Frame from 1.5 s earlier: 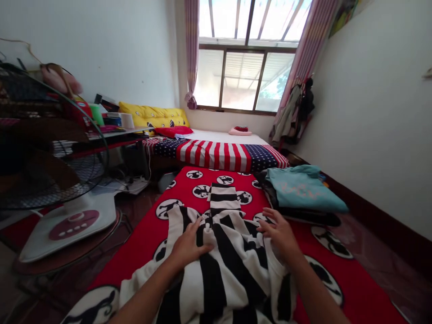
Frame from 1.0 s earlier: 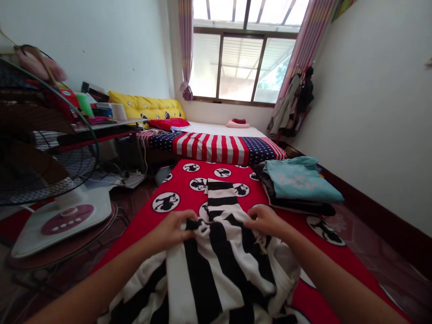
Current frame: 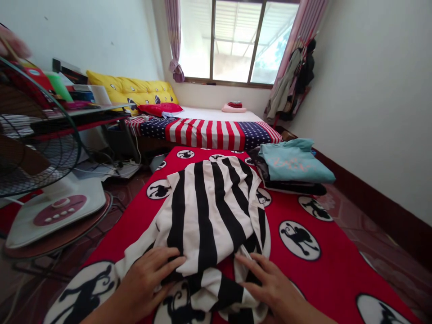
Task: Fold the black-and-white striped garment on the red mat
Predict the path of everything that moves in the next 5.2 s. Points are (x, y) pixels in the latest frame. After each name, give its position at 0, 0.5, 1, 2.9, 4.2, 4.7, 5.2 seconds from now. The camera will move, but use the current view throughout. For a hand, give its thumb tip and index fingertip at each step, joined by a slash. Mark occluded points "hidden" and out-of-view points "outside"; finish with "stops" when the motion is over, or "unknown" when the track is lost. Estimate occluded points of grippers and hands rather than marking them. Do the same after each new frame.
black-and-white striped garment: (209, 221) (215, 236) (219, 188) (214, 247) (222, 252) (222, 242) (211, 259)
left hand: (170, 274)/(187, 260) (154, 291)/(170, 285) (171, 153)/(177, 149) (148, 210)/(149, 211) unknown

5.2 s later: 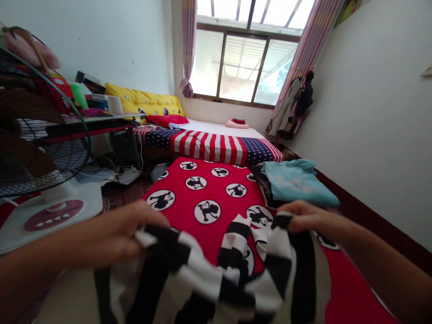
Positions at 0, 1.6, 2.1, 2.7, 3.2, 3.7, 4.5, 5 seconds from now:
black-and-white striped garment: (213, 288) (204, 205) (211, 206) (207, 205) (208, 206) (207, 205) (204, 253) (216, 230)
left hand: (151, 246)/(159, 235) (198, 241)/(200, 220) (194, 242)/(199, 221) (193, 241)/(200, 221) (191, 231)/(197, 220) (176, 225)/(170, 205) unknown
right hand: (283, 225)/(279, 226) (233, 258)/(228, 243) (235, 264)/(228, 248) (235, 263)/(227, 250) (319, 251)/(344, 251) (249, 238)/(257, 210) (283, 317)/(266, 275) (279, 210)/(279, 188)

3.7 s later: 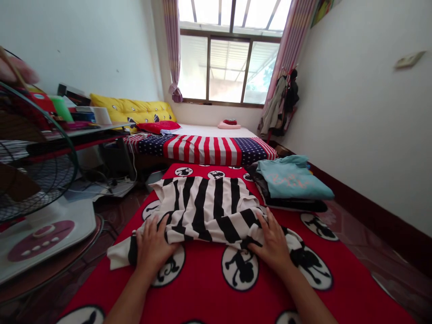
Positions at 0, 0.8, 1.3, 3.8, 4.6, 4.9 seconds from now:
black-and-white striped garment: (206, 212) (206, 262) (216, 237) (211, 231) (210, 234) (210, 251)
right hand: (251, 241)/(256, 211) (292, 320)/(271, 277) (277, 209)/(276, 188) outside (267, 235)/(261, 226) (285, 265)/(277, 261)

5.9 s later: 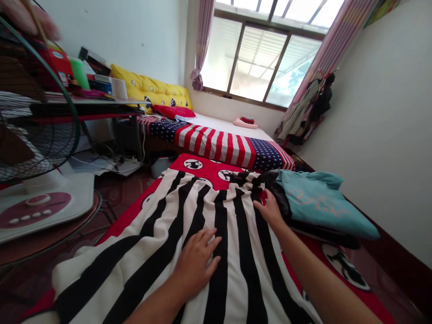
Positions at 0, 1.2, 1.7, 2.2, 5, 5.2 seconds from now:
black-and-white striped garment: (206, 248) (202, 244) (203, 255) (200, 270) (217, 293) (214, 287)
left hand: (217, 257)/(224, 239) (160, 202)/(158, 190) (173, 242)/(176, 239) outside/(135, 284) (99, 268)/(115, 259) (120, 256)/(136, 242)
right hand: (255, 200)/(261, 188) (252, 228)/(253, 219) (262, 229)/(262, 221) (274, 263)/(278, 245) (375, 294)/(360, 275) (339, 273)/(336, 254)

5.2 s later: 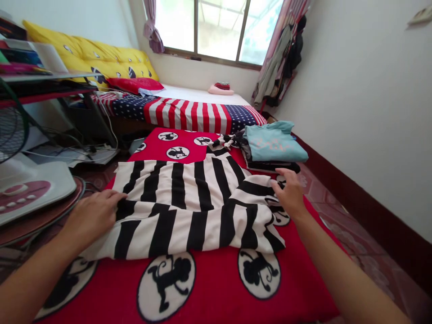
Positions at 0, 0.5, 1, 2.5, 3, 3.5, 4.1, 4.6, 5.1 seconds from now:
black-and-white striped garment: (192, 207) (193, 205) (186, 207) (183, 214) (190, 217) stops
left hand: (114, 204)/(126, 197) (160, 212)/(157, 206) (137, 212)/(127, 215) (82, 262)/(118, 245) (181, 251)/(193, 238) (211, 249)/(224, 236) (180, 214)/(176, 185) (193, 224)/(198, 222) (161, 191)/(159, 179)
right hand: (275, 181)/(275, 172) (268, 205)/(266, 208) (252, 190)/(254, 186) (285, 248)/(280, 240) (283, 204)/(291, 193) (329, 175)/(337, 171) (253, 191)/(250, 186) (251, 216)/(249, 203) (257, 222)/(249, 210)

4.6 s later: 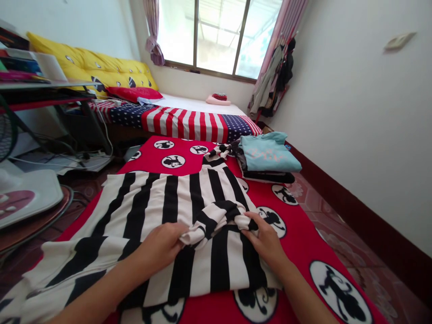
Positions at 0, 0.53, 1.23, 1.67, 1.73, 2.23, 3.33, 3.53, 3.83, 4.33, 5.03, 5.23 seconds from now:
black-and-white striped garment: (186, 234) (182, 234) (181, 236) (178, 238) (177, 238) (180, 233) (172, 240) (176, 237) (176, 236) (176, 230) (182, 234) (184, 233)
left hand: (185, 239)/(191, 237) (153, 203)/(151, 190) (140, 220)/(152, 212) (150, 249)/(152, 256) (170, 245)/(177, 238) (198, 210)/(193, 218) (93, 236)/(84, 242) (103, 231)/(101, 227) (126, 231)/(131, 227) (215, 256)/(226, 234) (182, 260)/(187, 228) (153, 265)/(157, 232)
right hand: (246, 229)/(244, 214) (252, 235)/(244, 223) (257, 237)/(249, 233) (242, 235)/(241, 239) (237, 236)/(236, 233) (237, 247)/(238, 251) (196, 220)/(198, 223) (192, 217)/(194, 215) (219, 213)/(217, 207) (248, 238)/(250, 243) (230, 250)/(228, 224) (227, 251)/(223, 226)

